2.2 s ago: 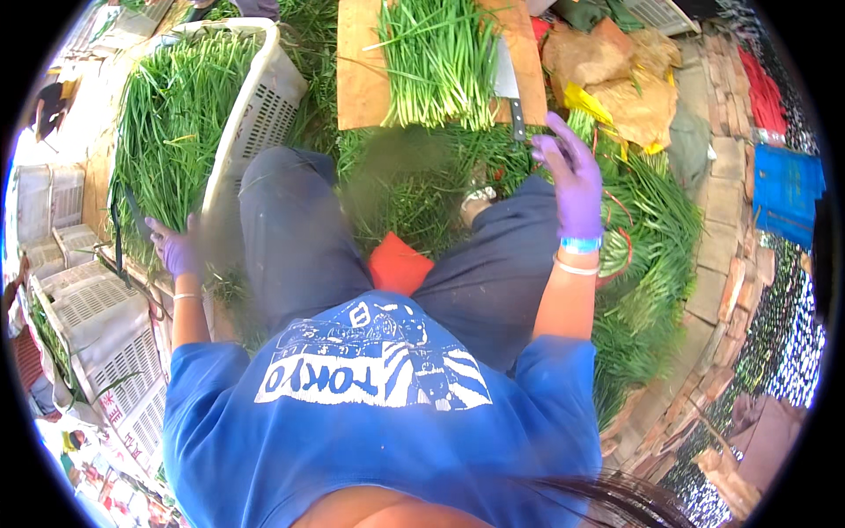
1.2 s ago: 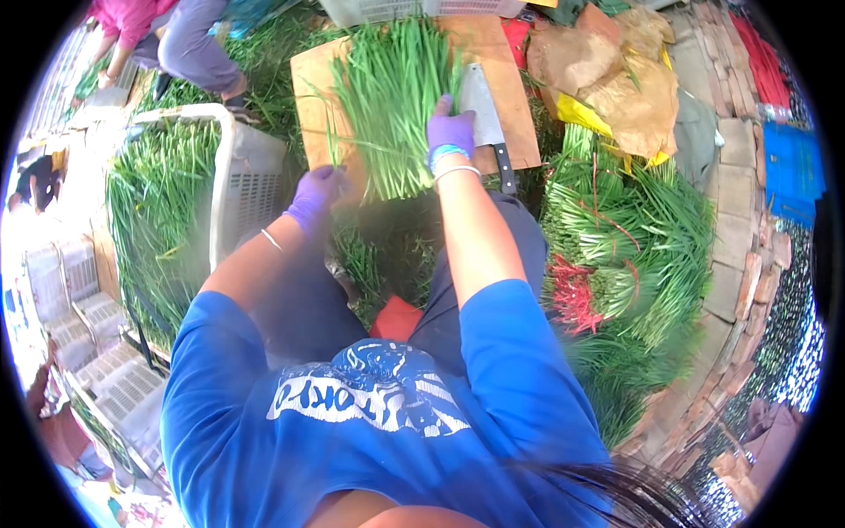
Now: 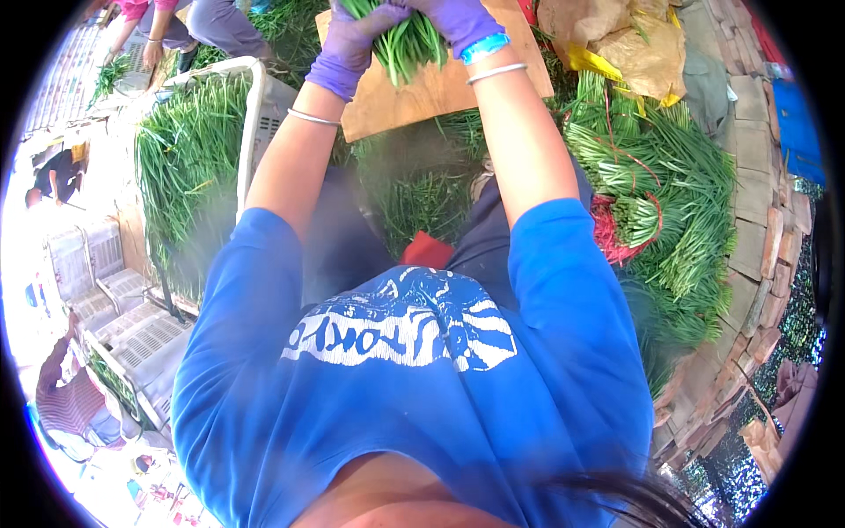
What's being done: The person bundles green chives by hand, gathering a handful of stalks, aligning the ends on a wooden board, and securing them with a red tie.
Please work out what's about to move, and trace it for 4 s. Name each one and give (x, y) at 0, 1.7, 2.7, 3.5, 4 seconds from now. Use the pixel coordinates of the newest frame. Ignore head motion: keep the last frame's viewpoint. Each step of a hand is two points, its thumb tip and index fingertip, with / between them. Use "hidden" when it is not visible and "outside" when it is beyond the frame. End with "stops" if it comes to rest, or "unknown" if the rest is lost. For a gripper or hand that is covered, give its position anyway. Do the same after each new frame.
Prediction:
large bunch of green chives: (407, 26) (405, 72) (391, 67) (412, 66) (412, 66)
handful of long green chives: hidden hidden hidden (226, 252) (211, 262)
left hand: (401, 22)/outside (374, 94)/(386, 102) (408, 252)/(411, 242) (264, 263)/(225, 277) (256, 290)/(223, 302)
right hand: (388, 3)/outside (395, 79)/(427, 51) (385, 74)/(417, 51) (437, 25)/(466, 5) (391, 98)/(414, 50)

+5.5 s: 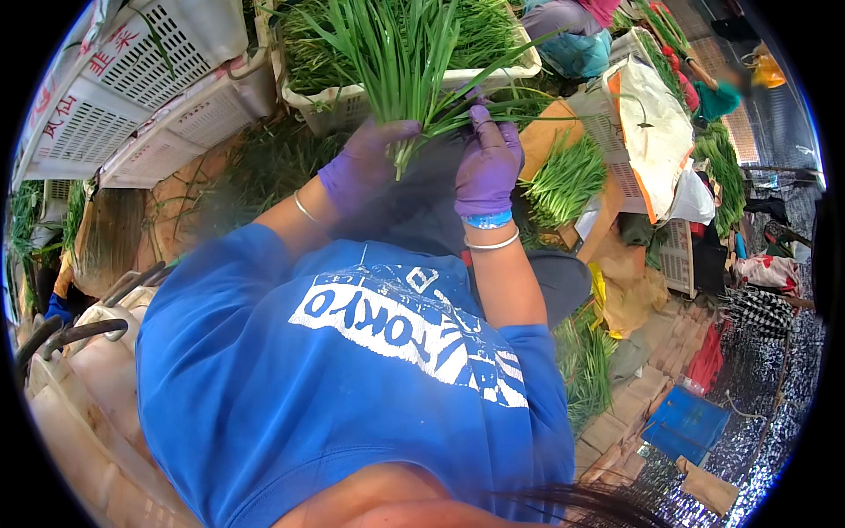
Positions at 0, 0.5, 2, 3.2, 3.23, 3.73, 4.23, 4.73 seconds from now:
handful of long green chives: (396, 73) (354, 75) (345, 45) (495, 144) (508, 143) (497, 147) (489, 143) (497, 155)
left hand: (416, 123)/(429, 101) (385, 107)/(402, 89) (370, 106)/(370, 60) (382, 59)/(405, 21) (376, 56)/(386, 16) (441, 137)/(449, 126) (418, 118)/(427, 111) (384, 125)/(390, 107)
right hand: (483, 111)/(485, 94) (456, 139)/(439, 132) (408, 161)/(407, 145) (564, 177)/(548, 170) (568, 181)/(555, 172) (544, 184)/(535, 175) (548, 185)/(534, 174) (558, 197)/(547, 189)

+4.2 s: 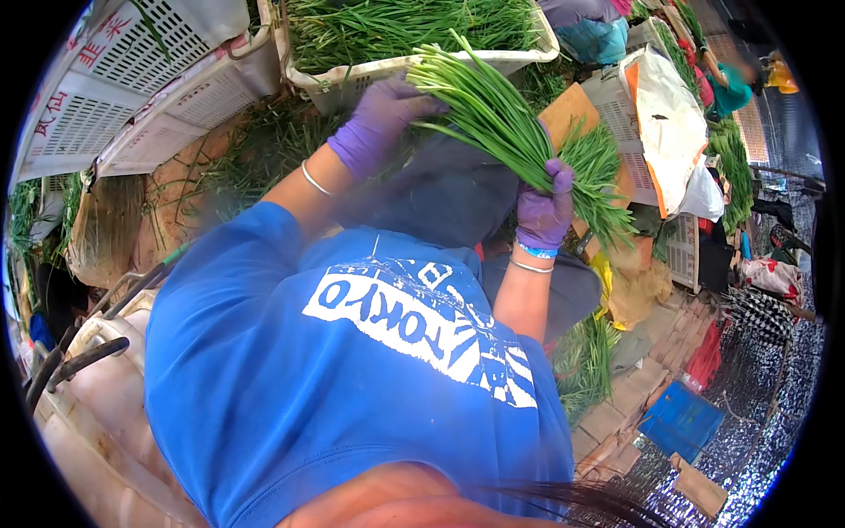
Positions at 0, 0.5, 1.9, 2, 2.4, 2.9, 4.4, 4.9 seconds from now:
handful of long green chives: (508, 132) (515, 144) (521, 149) (520, 147) (521, 149) (520, 155) (520, 191) (529, 184)
left hand: (435, 102)/(443, 95) (397, 108)/(403, 88) (456, 135)/(458, 97) (452, 129)/(453, 93) (418, 117)/(433, 89) (440, 135)/(441, 130) (426, 130)/(456, 117) (396, 81)/(409, 87)
right hand: (568, 180)/(554, 169) (576, 193)/(565, 183) (580, 202)/(569, 191) (578, 200)/(567, 189) (584, 201)/(571, 184) (586, 209)/(574, 196) (589, 227)/(575, 221) (595, 228)/(581, 224)

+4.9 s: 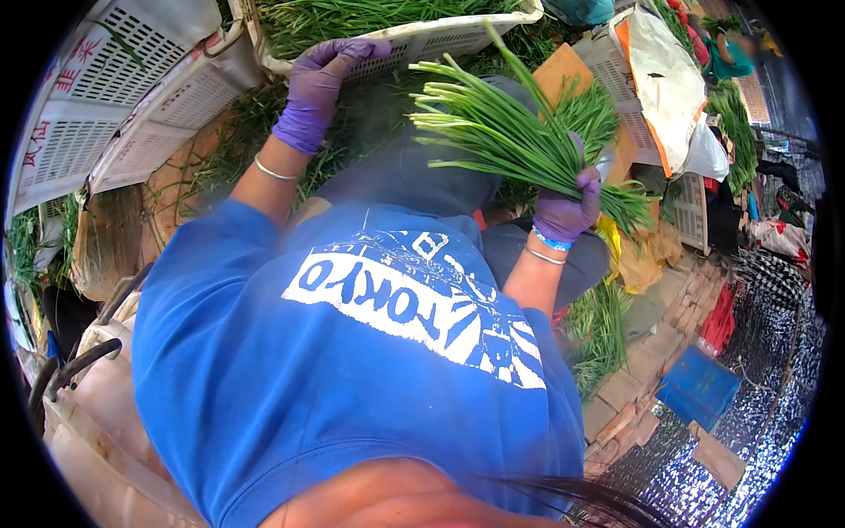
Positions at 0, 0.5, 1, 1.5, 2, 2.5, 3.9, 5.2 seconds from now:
handful of long green chives: (522, 145) (514, 157) (512, 155) (509, 158) (527, 159) (526, 159) (531, 147) (611, 130)
left hand: (371, 54)/(385, 58) (425, 144)/(442, 132) (427, 124)/(451, 112) (424, 149)/(439, 128) (399, 108)/(405, 101) (436, 118)/(449, 115) (436, 119)/(442, 116) (581, 193)/(607, 166)
right hand: (595, 187)/(581, 183) (584, 198)/(571, 193) (578, 195)/(566, 191) (579, 198)/(567, 192) (607, 200)/(591, 194) (611, 201)/(596, 195) (608, 189)/(595, 180) (608, 182)/(608, 154)

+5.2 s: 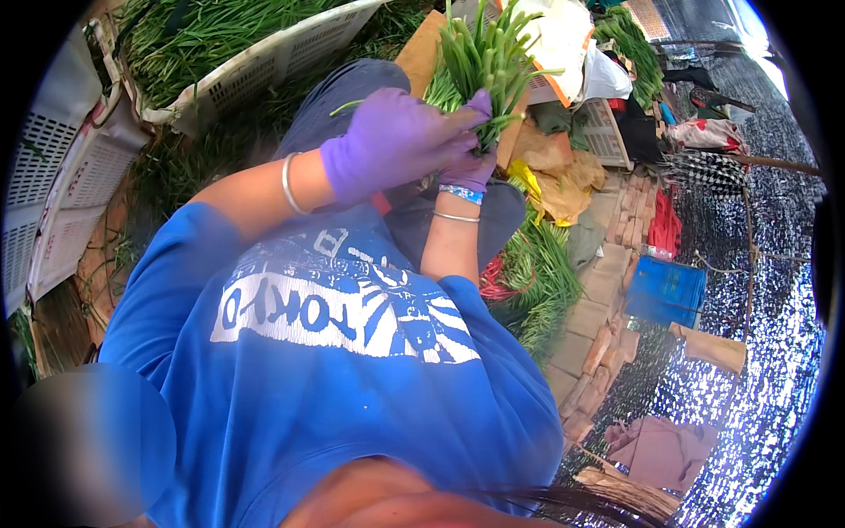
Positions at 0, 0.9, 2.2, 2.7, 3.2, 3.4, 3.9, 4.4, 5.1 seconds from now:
handful of long green chives: (488, 77) (499, 88) (469, 159) (464, 167) (466, 162) (467, 163) (448, 156) (456, 151) (398, 74)
left hand: (464, 143)/(483, 109) (359, 97)/(358, 53) (343, 108)/(343, 104) (373, 126)/(382, 117) (280, 108)/(286, 79) (382, 168)/(385, 104) (374, 110)/(383, 104) (340, 88)/(341, 65) (426, 58)/(446, 33)
right hand: (500, 127)/(491, 101) (519, 137)/(511, 122) (555, 168)/(533, 161) (546, 174)/(529, 169) (547, 167)/(533, 160) (541, 168)/(524, 159) (521, 156)/(505, 143) (526, 139)/(511, 129) (542, 84)/(523, 65)

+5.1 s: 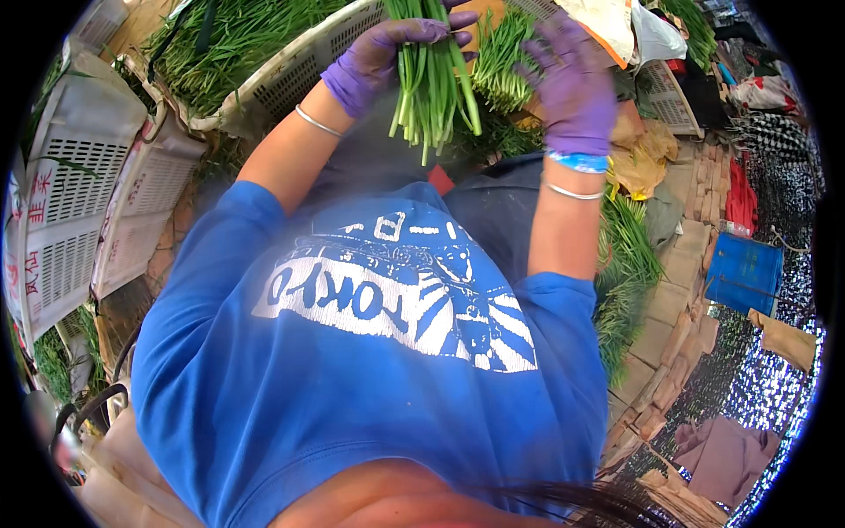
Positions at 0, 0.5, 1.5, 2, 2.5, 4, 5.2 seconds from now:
handful of long green chives: (425, 46) (442, 99) (493, 94) (494, 96) (483, 100) (409, 110) (521, 66)
left hand: (444, 23)/outside (440, 175)/(483, 112) (470, 31)/(481, 17) (486, 39)/(487, 29) (485, 40)/(493, 45) (303, 12)/(315, 9) (507, 75)/(504, 81)
right hand: (579, 33)/(555, 17) (426, 193)/(410, 173) (445, 178)/(437, 162) (442, 185)/(434, 169) (437, 186)/(426, 169) (418, 200)/(409, 195) (508, 84)/(540, 98)

